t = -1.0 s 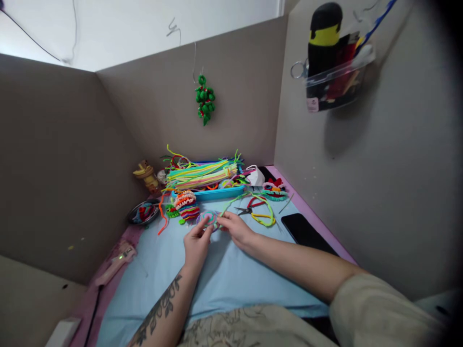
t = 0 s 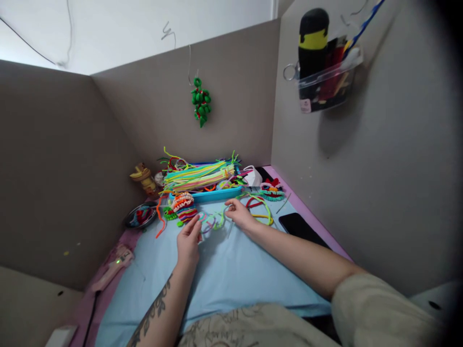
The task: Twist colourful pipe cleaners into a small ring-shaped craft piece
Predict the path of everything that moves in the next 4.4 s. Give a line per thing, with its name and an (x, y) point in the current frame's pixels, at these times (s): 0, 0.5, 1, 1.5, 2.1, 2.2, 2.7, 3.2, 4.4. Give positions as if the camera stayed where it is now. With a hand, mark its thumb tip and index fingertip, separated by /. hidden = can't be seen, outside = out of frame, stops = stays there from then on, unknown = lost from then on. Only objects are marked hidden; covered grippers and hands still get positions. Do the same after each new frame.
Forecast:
left hand: (201, 223)/(199, 216) (199, 223)/(199, 215) (204, 223)/(200, 215) (208, 226)/(205, 217) (210, 228)/(206, 218) (211, 229)/(207, 219) (210, 230)/(208, 220) (213, 233)/(213, 223) (209, 227)/(204, 217)
right hand: (226, 213)/(226, 205) (223, 212)/(223, 213) (221, 207)/(223, 207) (216, 219)/(219, 220) (208, 234)/(209, 229) (208, 236)/(210, 230) (211, 232)/(211, 228) (215, 240)/(211, 234) (215, 223)/(215, 221)

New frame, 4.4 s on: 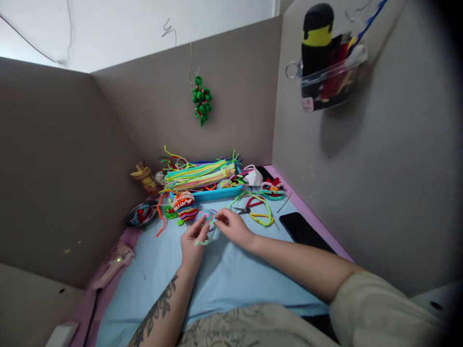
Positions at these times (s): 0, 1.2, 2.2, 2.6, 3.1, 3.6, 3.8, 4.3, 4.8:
right hand: (216, 222)/(216, 220) (215, 223)/(213, 224) (214, 222)/(216, 222) (213, 223)/(218, 225) (217, 223)/(217, 219) (209, 238)/(208, 239) (218, 213)/(220, 213) (216, 218)/(217, 214) (215, 217)/(219, 220)

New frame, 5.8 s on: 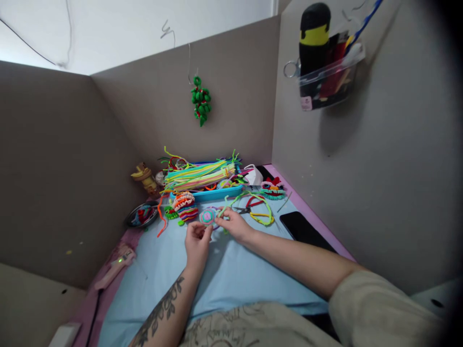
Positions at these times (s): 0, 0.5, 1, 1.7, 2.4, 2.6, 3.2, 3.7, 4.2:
left hand: (212, 227)/(203, 226) (212, 228)/(204, 220) (206, 226)/(200, 218) (206, 223)/(201, 216) (212, 227)/(207, 220) (212, 229)/(208, 221) (213, 230)/(211, 223) (205, 224)/(200, 219) (209, 225)/(203, 218)
right hand: (214, 219)/(216, 222) (215, 220)/(217, 222) (228, 205)/(230, 206) (225, 207)/(225, 206) (215, 227)/(216, 227) (214, 232)/(211, 229) (215, 237)/(210, 231) (214, 269)/(212, 273) (217, 219)/(216, 220)

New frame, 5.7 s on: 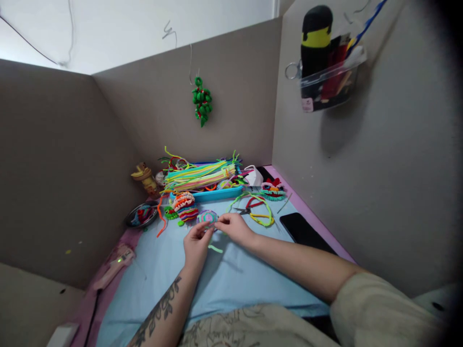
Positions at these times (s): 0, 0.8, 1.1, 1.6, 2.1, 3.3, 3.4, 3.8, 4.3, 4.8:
pastel pipe cleaner ring craft piece: (208, 219) (212, 223) (210, 223) (212, 224) (214, 223) (210, 222) (211, 219) (211, 224) stops
left hand: (213, 229)/(209, 223) (207, 225)/(206, 219) (207, 225)/(205, 217) (208, 225)/(204, 223) (213, 228)/(209, 226) (209, 224)/(204, 215) (211, 224)/(206, 215) (203, 221)/(203, 219) (213, 227)/(211, 220) (209, 224)/(208, 218)
right hand: (215, 225)/(218, 228) (217, 224)/(218, 223) (212, 236)/(211, 238) (217, 218)/(220, 220) (218, 214)/(222, 216) (216, 225)/(215, 223) stops

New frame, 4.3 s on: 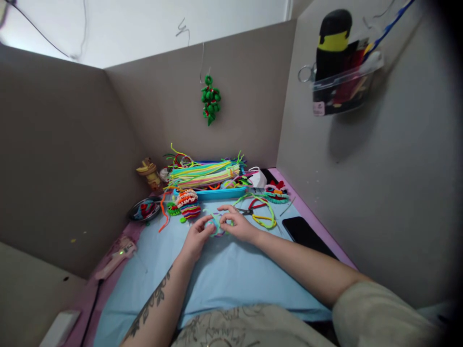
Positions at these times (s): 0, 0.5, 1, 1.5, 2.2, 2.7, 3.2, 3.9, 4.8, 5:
pastel pipe cleaner ring craft piece: (216, 224) (215, 225) (216, 225) (215, 224) (215, 224) (216, 216) (215, 225) (212, 236) stops
left hand: (215, 224)/(213, 218) (211, 222)/(211, 216) (213, 223)/(212, 217) (211, 221)/(209, 215) (212, 223)/(209, 213) (220, 228)/(215, 214) (205, 219)/(208, 220) (212, 223)/(212, 231) (211, 224)/(211, 233) (210, 222)/(210, 229)
right hand: (221, 225)/(221, 227) (220, 223)/(219, 224) (221, 225)/(221, 226) (222, 218)/(219, 217) (220, 217)/(219, 217) (220, 216)/(221, 215) (221, 226)/(216, 222) (215, 239)/(214, 233) (216, 237)/(215, 235) (215, 235)/(214, 231)

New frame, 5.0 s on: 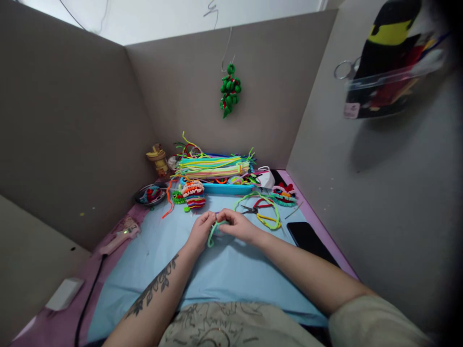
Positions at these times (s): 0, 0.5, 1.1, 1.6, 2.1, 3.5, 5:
pastel pipe cleaner ring craft piece: (217, 225) (225, 216) (223, 215) (223, 218) (223, 216) (224, 214) (216, 218)
left hand: (216, 214)/(215, 221) (219, 217)/(218, 221) (220, 217)/(221, 220) (217, 217)/(218, 222) (221, 222)/(223, 225) (217, 222)/(215, 223) (231, 237)/(237, 237)
right hand: (220, 228)/(219, 224) (226, 215)/(226, 209) (226, 213)/(228, 207) (231, 208)/(227, 207) (224, 221)/(224, 221) (229, 216)/(226, 217) (222, 227)/(220, 228)

